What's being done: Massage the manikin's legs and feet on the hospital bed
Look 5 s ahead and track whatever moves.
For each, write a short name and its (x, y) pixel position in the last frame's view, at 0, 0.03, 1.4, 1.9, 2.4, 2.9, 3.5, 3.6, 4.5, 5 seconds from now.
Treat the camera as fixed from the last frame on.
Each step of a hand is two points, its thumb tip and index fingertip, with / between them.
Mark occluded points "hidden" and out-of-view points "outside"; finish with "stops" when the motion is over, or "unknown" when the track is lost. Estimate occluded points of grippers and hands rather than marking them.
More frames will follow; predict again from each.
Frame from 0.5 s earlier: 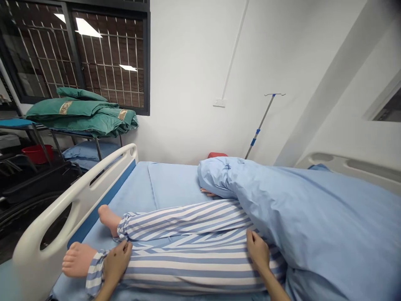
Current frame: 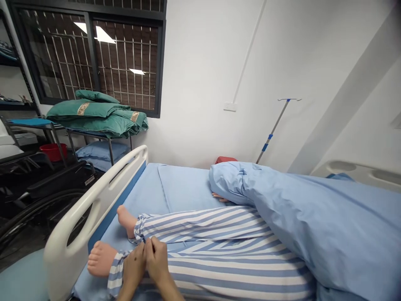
left hand: (140, 254)/(146, 247) (140, 254)/(146, 247) (152, 247)/(154, 247) (158, 236)/(158, 247) (158, 247)/(161, 251) (159, 246)/(160, 252) (165, 239)/(166, 247) (166, 241)/(168, 246) (174, 241)/(174, 248) (179, 245)/(179, 249)
right hand: (150, 240)/(149, 254) (146, 242)/(143, 255) (156, 243)/(152, 254) (162, 240)/(157, 252) (162, 240)/(158, 253) (163, 244)/(159, 255) (168, 241)/(165, 252) (169, 240)/(167, 252) (176, 242)/(172, 253) (181, 238)/(179, 249)

